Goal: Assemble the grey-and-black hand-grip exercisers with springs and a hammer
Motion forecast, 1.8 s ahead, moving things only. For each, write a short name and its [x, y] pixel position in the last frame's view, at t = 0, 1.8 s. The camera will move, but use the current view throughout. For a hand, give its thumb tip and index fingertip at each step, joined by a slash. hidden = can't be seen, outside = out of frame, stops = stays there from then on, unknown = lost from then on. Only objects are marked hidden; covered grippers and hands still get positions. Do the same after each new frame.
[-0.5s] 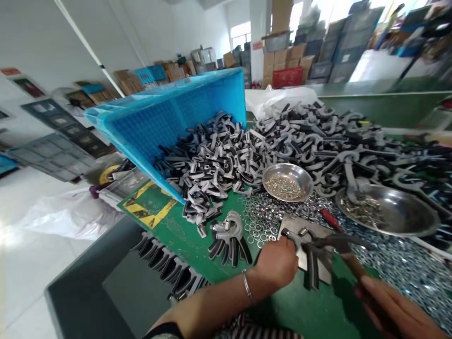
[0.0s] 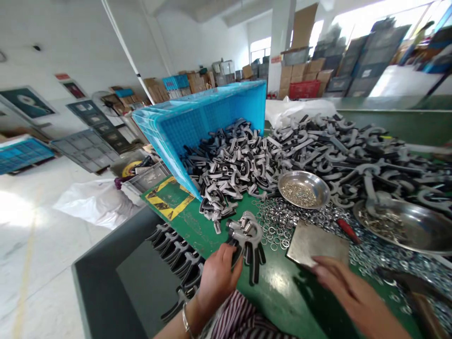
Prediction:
assembled grey-and-black hand gripper: [235, 241] [249, 268]
bunch of assembled hand grippers: [251, 244] [240, 242]
left hand: [239, 258]/[238, 254] [257, 284]/[248, 244]
right hand: [320, 278]/[312, 267] [254, 218]/[240, 226]

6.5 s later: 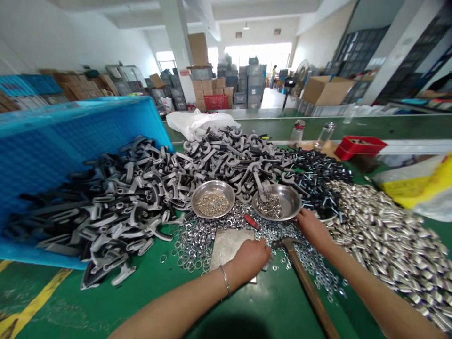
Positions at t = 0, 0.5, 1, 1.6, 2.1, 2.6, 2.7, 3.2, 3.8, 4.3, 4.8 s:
slotted grey-and-black gripper handle: [266, 252] [257, 251] [223, 259] [218, 248] [221, 249] [221, 252] [222, 254] [226, 250] [230, 293] [209, 268] [210, 273]
steel spring with sleeve: hidden hidden [267, 237] [251, 228] [249, 228] [236, 244] [235, 245] [240, 244] [244, 242] [238, 255] [236, 257]
left hand: [264, 255]/[266, 256] [257, 256]/[263, 250] [235, 256]/[235, 255] [229, 242]/[229, 241] [232, 243]/[233, 242] [234, 248]/[235, 247] [233, 250]/[234, 249] [224, 259]/[225, 241] [238, 317]/[244, 273] [210, 277]/[213, 248] [214, 280]/[213, 260]
right hand: [297, 219]/[290, 215] [298, 225]/[298, 226] [264, 230]/[273, 240] [254, 222]/[255, 224] [251, 225]/[252, 228] [236, 238]/[237, 242] [236, 240]/[234, 243] [236, 245]/[240, 242] [240, 241]/[243, 240] [233, 259]/[237, 256] [231, 263]/[236, 258]

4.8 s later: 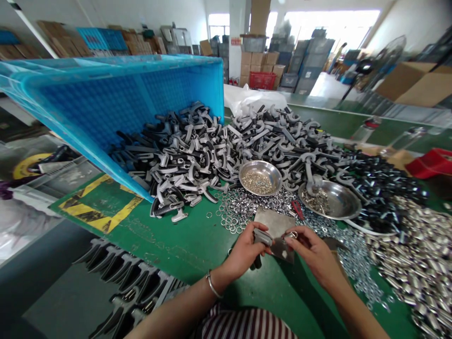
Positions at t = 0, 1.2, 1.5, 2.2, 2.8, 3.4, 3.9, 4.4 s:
slotted grey-and-black gripper handle: [261, 240] [259, 241] [264, 245] [197, 226] [270, 235] [277, 230] [287, 237] [275, 234]
steel spring with sleeve: [292, 235] [285, 241] [280, 239] [193, 215] [266, 223] [271, 215] [282, 220] [266, 211]
left hand: [267, 247]/[265, 231] [271, 250]/[261, 234] [279, 255]/[268, 239] [203, 215]/[207, 224] [274, 226]/[272, 221] [279, 215]/[277, 221] [295, 221]/[292, 232] [275, 211]/[274, 221]
right hand: [287, 238]/[288, 236] [283, 241]/[284, 238] [279, 240]/[280, 237] [231, 260]/[230, 263] [281, 231]/[273, 236] [305, 243]/[298, 231] [358, 222]/[356, 220] unknown

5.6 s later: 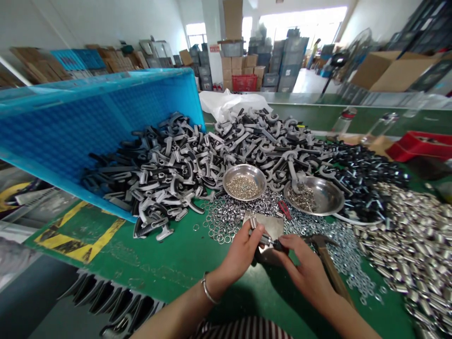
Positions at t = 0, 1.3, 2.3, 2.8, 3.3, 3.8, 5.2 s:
wooden-handled claw hammer: [332, 270] [332, 270] [332, 270] [332, 270] [332, 270] [334, 274] [305, 240]
slotted grey-and-black gripper handle: [263, 240] [252, 246] [256, 252] [255, 246] [262, 234] stops
steel spring with sleeve: [254, 224] [245, 230] [253, 245] [252, 238] hidden hidden hidden
black adjustment screw: [277, 245] [259, 249] [261, 251] hidden hidden hidden hidden
left hand: [263, 226]/[265, 233] [257, 233]/[256, 241] [258, 238]/[259, 240] [257, 236]/[257, 241] [274, 230]/[270, 225] [301, 201]/[303, 204] [265, 228]/[264, 225]
right hand: [280, 252]/[278, 246] [262, 244]/[259, 274] [261, 241]/[257, 268] [258, 250]/[256, 261] [279, 264]/[276, 269] [341, 301]/[337, 286] [312, 253]/[303, 233]

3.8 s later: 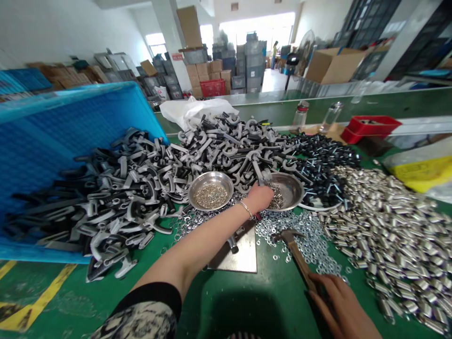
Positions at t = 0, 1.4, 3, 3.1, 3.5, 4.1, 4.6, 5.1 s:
wooden-handled claw hammer: [304, 267] [272, 240] [285, 255] stops
slotted grey-and-black gripper handle: [232, 243] [233, 241] [244, 236] [244, 236] [245, 285] [239, 297] [238, 320] [233, 256]
hooked grey-and-black gripper handle: hidden hidden [185, 154] [176, 155] [216, 280] [222, 278] [233, 294] [230, 241]
steel spring with sleeve: hidden hidden [249, 229] [250, 228] [236, 259] [231, 274] hidden hidden
left hand: [268, 200]/[270, 202] [232, 236]/[233, 233] [181, 148]/[186, 150] [168, 149]/[174, 149] [209, 259]/[218, 262] [217, 273]/[227, 273] [223, 310]/[232, 292] [238, 222]/[235, 224]
right hand: [310, 295]/[307, 279] [275, 254]/[268, 234] [249, 234]/[246, 223] [247, 230]/[247, 222] [229, 270]/[240, 279] [228, 283]/[234, 289] [218, 311]/[214, 305] [273, 201]/[275, 205]

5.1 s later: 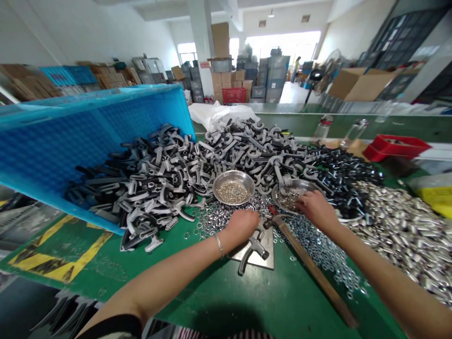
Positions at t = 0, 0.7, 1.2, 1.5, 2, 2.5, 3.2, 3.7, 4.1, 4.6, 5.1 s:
wooden-handled claw hammer: [306, 259] [306, 259] [306, 259] [306, 259] [298, 245] [295, 240] [310, 268] [313, 273] stops
slotted grey-and-black gripper handle: [252, 250] [252, 250] [252, 250] [252, 250] [253, 250] [256, 250] [248, 251] [244, 240] stops
hooked grey-and-black gripper handle: [247, 236] [253, 233] [253, 233] [244, 237] [249, 237] [252, 234] [258, 236] [259, 246] stops
red-handled pick tool: [273, 211] [273, 211] [273, 211] [273, 211] [273, 211] [273, 211] [273, 211] [273, 212] [280, 213] [266, 219] [254, 208]
left hand: [260, 218]/[256, 221] [289, 196]/[289, 197] [236, 224]/[234, 225] [239, 229]/[238, 235] [252, 233]/[249, 236] [259, 251]/[256, 239] [253, 240]/[248, 219] [250, 252]/[245, 229] [249, 248]/[244, 229] stops
right hand: [295, 204]/[295, 208] [298, 190]/[296, 191] [266, 229]/[267, 234] [265, 226]/[265, 231] [280, 234]/[285, 229] [287, 241]/[287, 241] [306, 262]/[305, 275] [274, 221]/[277, 219] [271, 215]/[273, 216] [260, 218]/[261, 222] [250, 210]/[252, 217]

